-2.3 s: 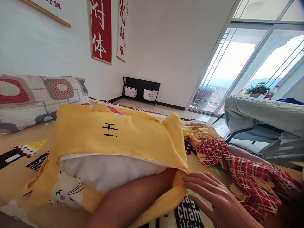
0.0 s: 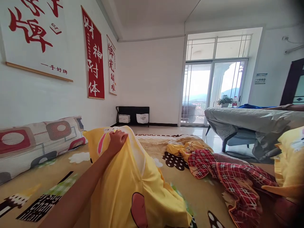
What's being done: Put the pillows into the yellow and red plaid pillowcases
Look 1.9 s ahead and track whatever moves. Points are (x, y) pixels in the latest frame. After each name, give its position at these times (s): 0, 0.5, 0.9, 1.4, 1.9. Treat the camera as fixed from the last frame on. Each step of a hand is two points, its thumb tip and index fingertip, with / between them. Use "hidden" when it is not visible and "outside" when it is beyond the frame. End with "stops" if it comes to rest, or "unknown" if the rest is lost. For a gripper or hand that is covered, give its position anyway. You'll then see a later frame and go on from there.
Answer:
yellow rabbit-print pillowcase: (128, 184) (121, 181) (124, 177) (121, 163) (111, 164)
white pillow: (136, 152) (107, 158) (120, 159) (135, 189) (140, 191)

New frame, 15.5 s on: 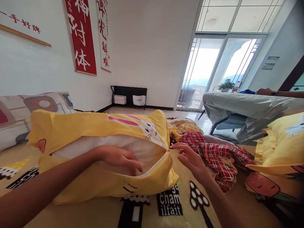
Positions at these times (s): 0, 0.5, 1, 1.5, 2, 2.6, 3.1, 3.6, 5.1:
yellow rabbit-print pillowcase: (105, 174) (114, 151) (127, 164) (123, 163) (121, 167) (114, 158) (117, 169) (114, 158) (130, 164)
white pillow: (112, 146) (123, 120) (128, 133) (129, 134) (125, 134) (121, 131) (125, 139) (117, 121) (134, 135)
right hand: (178, 158)/(172, 152) (167, 145)/(165, 149) (175, 148)/(179, 151) (162, 141)/(162, 140) (159, 142)/(164, 139) (163, 129)/(164, 128) (161, 143)/(161, 145) (162, 121)/(160, 123) (170, 141)/(163, 135)

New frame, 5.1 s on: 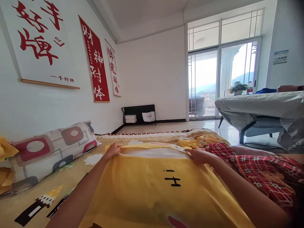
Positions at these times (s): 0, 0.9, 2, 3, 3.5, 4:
yellow rabbit-print pillowcase: (154, 187) (154, 192) (152, 178) (148, 178) (151, 177) (148, 174)
white pillow: (153, 153) (154, 164) (151, 157) (160, 158) (151, 158) (160, 154)
left hand: (122, 150)/(125, 147) (147, 152)/(146, 149) (124, 143)/(126, 145) (124, 161)/(116, 164) (125, 160)/(119, 162) (122, 149)/(117, 154)
right hand: (193, 157)/(183, 150) (161, 156)/(160, 151) (166, 160)/(162, 151) (142, 169)/(139, 161) (155, 159)/(162, 166) (140, 158)/(138, 158)

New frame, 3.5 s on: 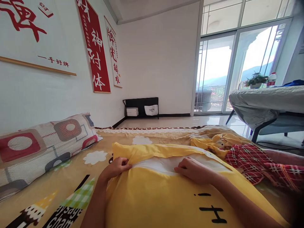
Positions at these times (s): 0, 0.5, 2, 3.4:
yellow rabbit-print pillowcase: (171, 193) (172, 194) (191, 195) (193, 197)
white pillow: (169, 165) (187, 164) (201, 169) (204, 169)
left hand: (134, 166)/(125, 168) (132, 154)/(124, 160) (145, 167)/(137, 179) (147, 169)/(146, 174)
right hand: (175, 167)/(185, 177) (162, 172)/(157, 171) (149, 168)/(149, 175) (151, 167)/(152, 175)

